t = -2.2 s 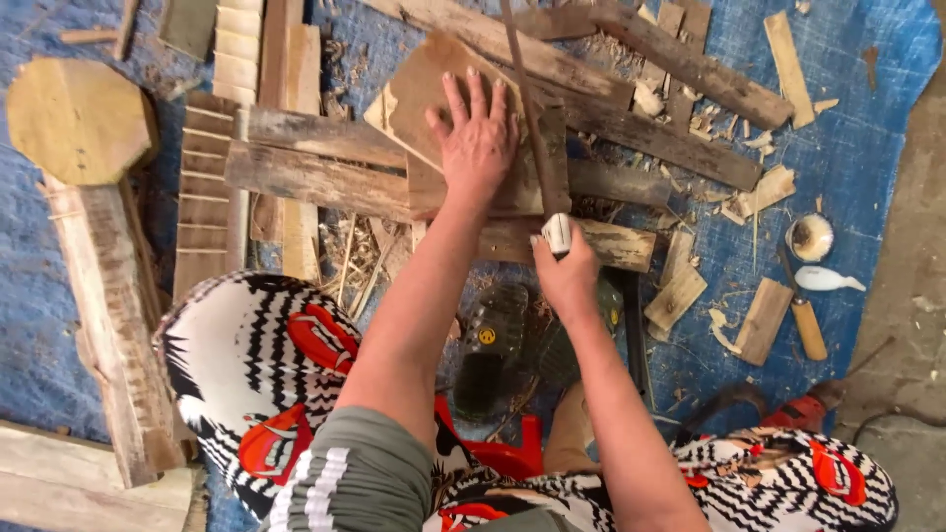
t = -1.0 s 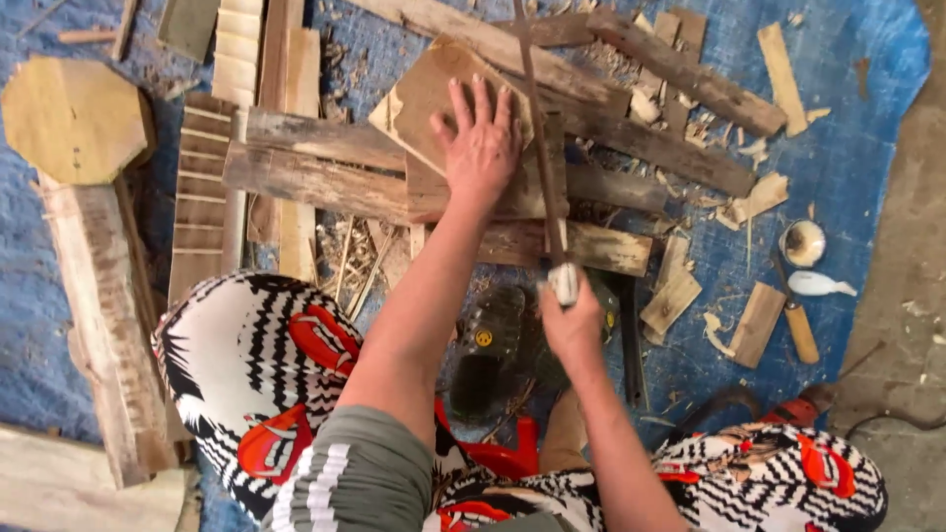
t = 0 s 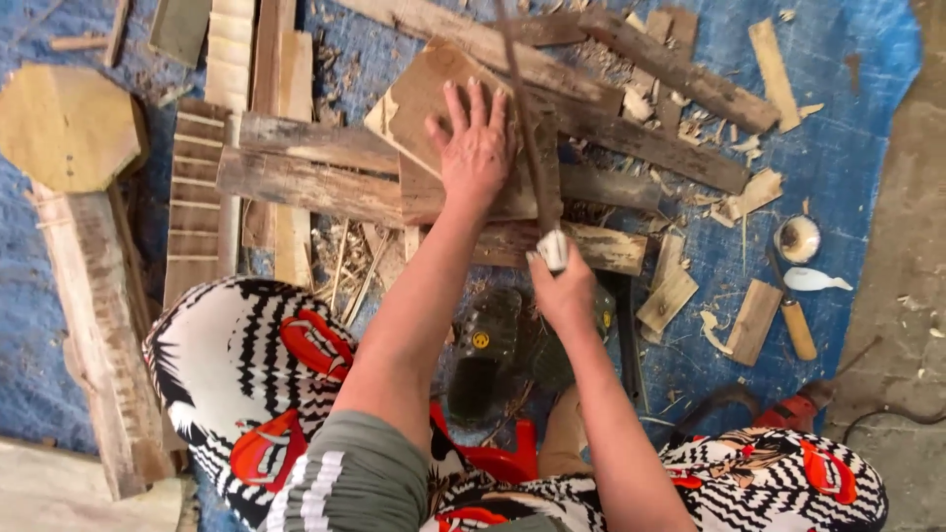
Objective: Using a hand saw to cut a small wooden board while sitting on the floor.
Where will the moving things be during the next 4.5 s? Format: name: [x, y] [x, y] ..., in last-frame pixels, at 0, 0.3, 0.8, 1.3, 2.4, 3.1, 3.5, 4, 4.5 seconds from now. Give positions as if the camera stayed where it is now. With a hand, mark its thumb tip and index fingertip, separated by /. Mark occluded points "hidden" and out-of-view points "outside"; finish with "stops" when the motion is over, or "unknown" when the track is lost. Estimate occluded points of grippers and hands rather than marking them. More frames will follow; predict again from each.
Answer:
hand saw with white and black handle: [534, 155] [535, 156] [551, 183] [552, 185] [539, 160] [543, 162] [598, 187] [591, 194] [538, 217]
right hand: [535, 260]/[556, 238] [535, 266]/[557, 246] [549, 300]/[567, 280] [549, 295]/[573, 275] [541, 273]/[568, 247] [544, 275]/[561, 259] [596, 292]/[586, 276] [576, 322]/[576, 318] [545, 331]/[561, 304]

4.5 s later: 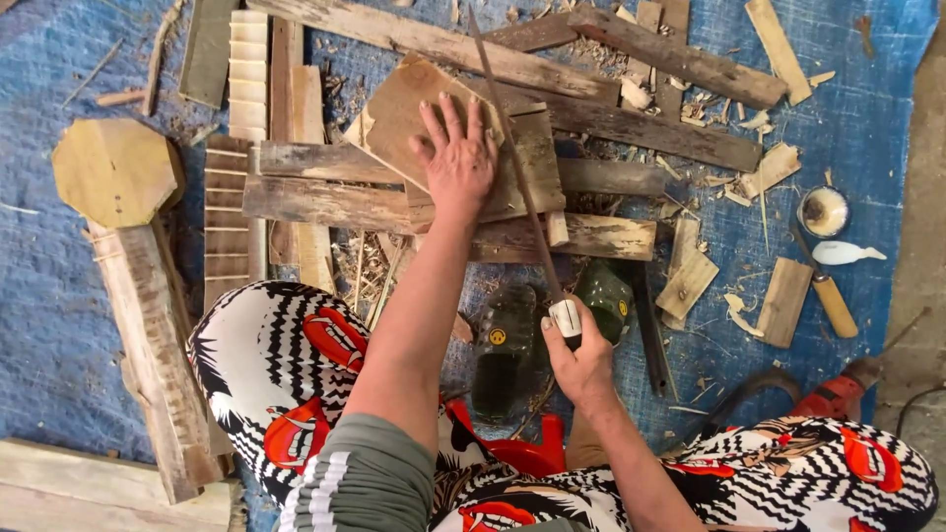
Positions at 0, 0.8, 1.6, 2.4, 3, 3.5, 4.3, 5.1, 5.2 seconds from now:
hand saw with white and black handle: [534, 214] [533, 226] [511, 172] [512, 162] [512, 165] [513, 164] [526, 206] [512, 169] [520, 200]
left hand: [494, 133]/[468, 98] [489, 132]/[466, 96] [479, 139]/[466, 99] [482, 138]/[469, 100] [475, 137]/[463, 95] [469, 143]/[466, 94] stops
right hand: [548, 327]/[563, 299] [546, 338]/[559, 311] [529, 286]/[545, 256] [526, 266]/[544, 239] [526, 270]/[542, 243] [528, 271]/[542, 246] [541, 317]/[558, 289] [530, 277]/[545, 251] [535, 312]/[553, 282]

